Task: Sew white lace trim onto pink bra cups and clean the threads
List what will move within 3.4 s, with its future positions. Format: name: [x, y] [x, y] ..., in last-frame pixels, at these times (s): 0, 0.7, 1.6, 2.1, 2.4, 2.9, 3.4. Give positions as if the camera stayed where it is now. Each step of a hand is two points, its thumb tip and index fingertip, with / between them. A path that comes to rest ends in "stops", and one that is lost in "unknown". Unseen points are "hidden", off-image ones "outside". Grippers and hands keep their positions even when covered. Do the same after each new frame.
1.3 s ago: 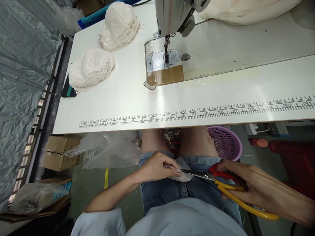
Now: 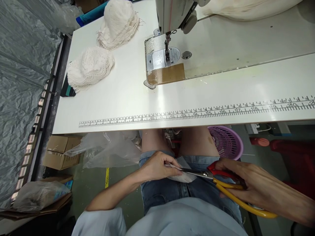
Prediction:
red and yellow handled scissors: [224, 182] [224, 182] [225, 182] [222, 181] [227, 176] [232, 183] [231, 183]
right hand: [216, 186]/[213, 175] [215, 187]/[214, 174] [218, 184]/[213, 172] [214, 185]/[214, 175] [216, 180]/[215, 165] [223, 186]/[219, 175] [223, 184]/[218, 175]

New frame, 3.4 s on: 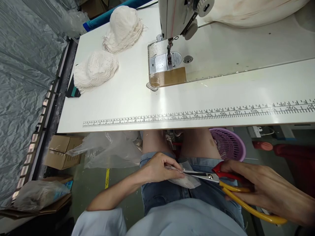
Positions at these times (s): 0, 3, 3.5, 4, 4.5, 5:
red and yellow handled scissors: [232, 185] [311, 76] stops
pale pink lace bra cup: [186, 177] [172, 165] [168, 167] [170, 168] [172, 167] [177, 165]
left hand: [187, 177]/[183, 174] [175, 165]/[173, 162] [172, 168]/[173, 163] [174, 167]/[176, 164] [176, 164]/[177, 163] [176, 160]/[177, 161]
right hand: [224, 186]/[219, 177] [198, 165]/[190, 147] [171, 164]/[178, 167] [173, 163]/[178, 166] [172, 160]/[178, 163] [179, 158]/[184, 163]

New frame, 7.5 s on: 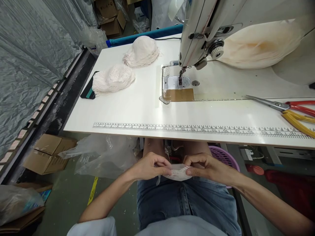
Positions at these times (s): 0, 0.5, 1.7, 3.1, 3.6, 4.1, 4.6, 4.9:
pale pink lace bra cup: [179, 172] [178, 172] [174, 173] [152, 172] [128, 42] [143, 56] [140, 53] [140, 53]
left hand: [173, 174]/[175, 172] [177, 177]/[176, 172] [167, 178]/[171, 172] [123, 156]/[133, 156] [110, 37]/[103, 25] [133, 52]/[133, 50] [121, 74]/[122, 77] [116, 68]/[118, 70]
right hand: [185, 172]/[186, 175] [179, 170]/[182, 176] [181, 167]/[186, 171] [166, 156]/[173, 161] [138, 12]/[141, 18] [151, 43]/[154, 42] [129, 70]/[133, 76] [124, 70]/[130, 77]

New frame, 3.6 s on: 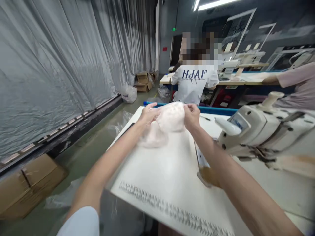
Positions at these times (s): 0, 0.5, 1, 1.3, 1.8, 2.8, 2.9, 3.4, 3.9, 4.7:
pale pink lace bra cup: [171, 117] [175, 123] stops
white lace piece: hidden hidden hidden [150, 135] [152, 137] [150, 134] [151, 133] [145, 133] [134, 136] [214, 196]
white lace piece: hidden hidden hidden hidden hidden hidden hidden [156, 133] hidden outside
left hand: [161, 113]/[157, 104] [169, 119]/[168, 117] [159, 137]/[160, 139] [158, 132]/[159, 134] [153, 133]/[155, 133] [147, 129]/[148, 131] [146, 128]/[147, 131] [136, 124]/[139, 125] [138, 129]/[143, 126] [217, 211]/[232, 213]
right hand: [183, 105]/[183, 106] [182, 116]/[184, 116] [168, 137]/[169, 141] [164, 137]/[167, 142] [162, 133]/[161, 138] [158, 137]/[161, 137] [159, 136]/[161, 138] [165, 127]/[169, 129] unknown

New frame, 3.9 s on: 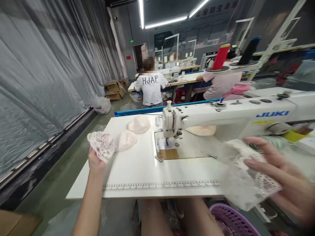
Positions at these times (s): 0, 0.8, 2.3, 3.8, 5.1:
white lace piece: [102, 145] [160, 167] [157, 160] stops
white lace piece: [246, 174] [202, 160] stops
sheer pink mesh piece: hidden hidden hidden [182, 199] [149, 164]
left hand: [101, 139]/[107, 135] [163, 172]/[171, 169] [174, 183]/[177, 167] [173, 178]/[176, 182] [194, 158]/[199, 158]
right hand: [234, 156]/[232, 139] [227, 169]/[216, 159] [191, 123]/[191, 119] [187, 174]/[193, 181] [199, 128]/[200, 125]

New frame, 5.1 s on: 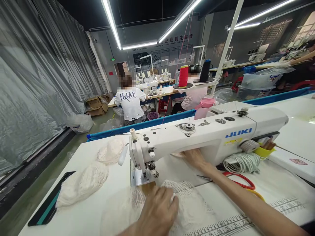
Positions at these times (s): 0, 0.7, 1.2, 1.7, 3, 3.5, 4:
sheer pink mesh piece: [180, 155] [228, 200] outside outside outside outside outside
left hand: [169, 202]/[176, 200] [203, 172]/[208, 174] outside outside outside unknown
right hand: [176, 149]/[177, 144] outside outside unknown

